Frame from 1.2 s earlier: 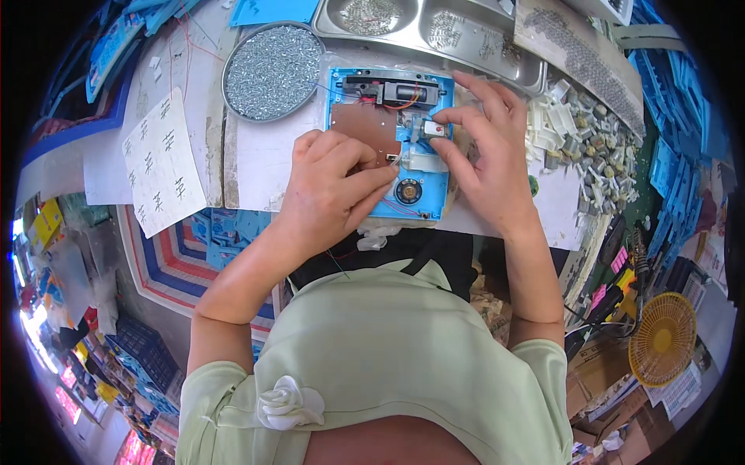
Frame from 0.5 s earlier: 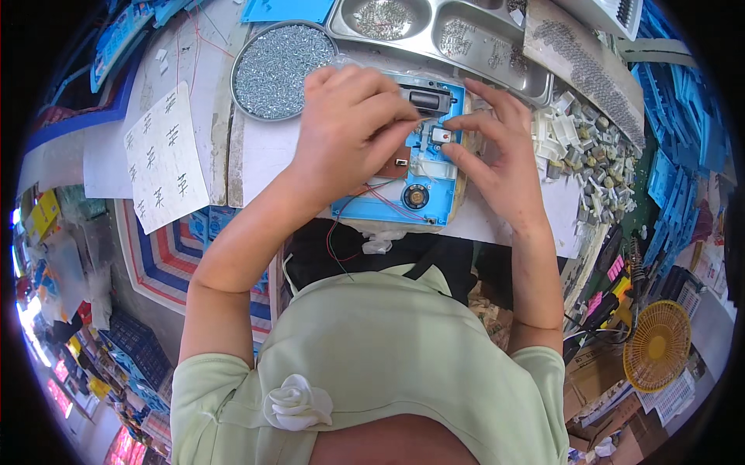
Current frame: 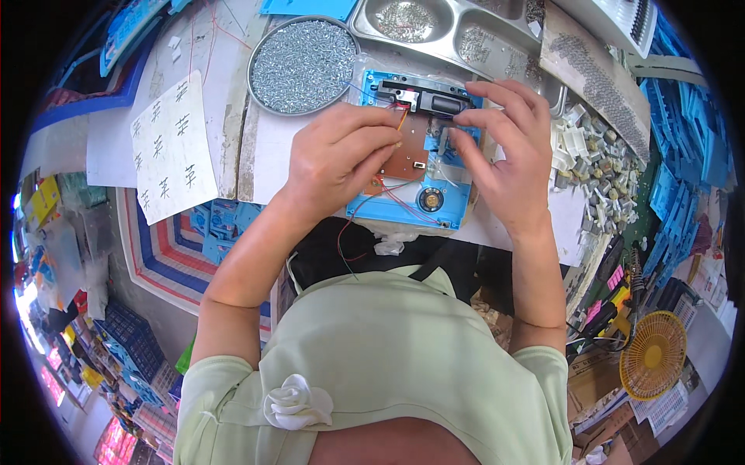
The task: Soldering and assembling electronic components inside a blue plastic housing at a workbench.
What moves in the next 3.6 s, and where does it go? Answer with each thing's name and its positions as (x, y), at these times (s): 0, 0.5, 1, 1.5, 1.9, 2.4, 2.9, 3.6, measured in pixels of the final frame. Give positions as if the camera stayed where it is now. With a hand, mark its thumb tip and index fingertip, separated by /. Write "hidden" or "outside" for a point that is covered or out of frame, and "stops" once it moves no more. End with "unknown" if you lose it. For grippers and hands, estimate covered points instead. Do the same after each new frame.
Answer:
black soldering iron: (636, 306) (636, 306) (636, 306) (636, 306) (636, 306) (629, 334) (595, 257) (548, 205)
thin orange wire: (403, 120) (428, 134) (432, 132) (447, 130) hidden hidden hidden (462, 136)
left hand: (391, 146)/(396, 136) (419, 143)/(419, 134) (414, 135)/(416, 126) (438, 141)/(453, 119) (425, 137)/(433, 130) (442, 142)/(447, 135) (449, 137)/(457, 130) (443, 139)/(458, 131)
right hand: (462, 132)/(467, 121) (447, 138)/(448, 115) (441, 142)/(447, 134) (451, 140)/(458, 132) (540, 200)/(551, 199) (628, 325)/(632, 319) (603, 287)/(597, 257) (511, 219)/(531, 201)

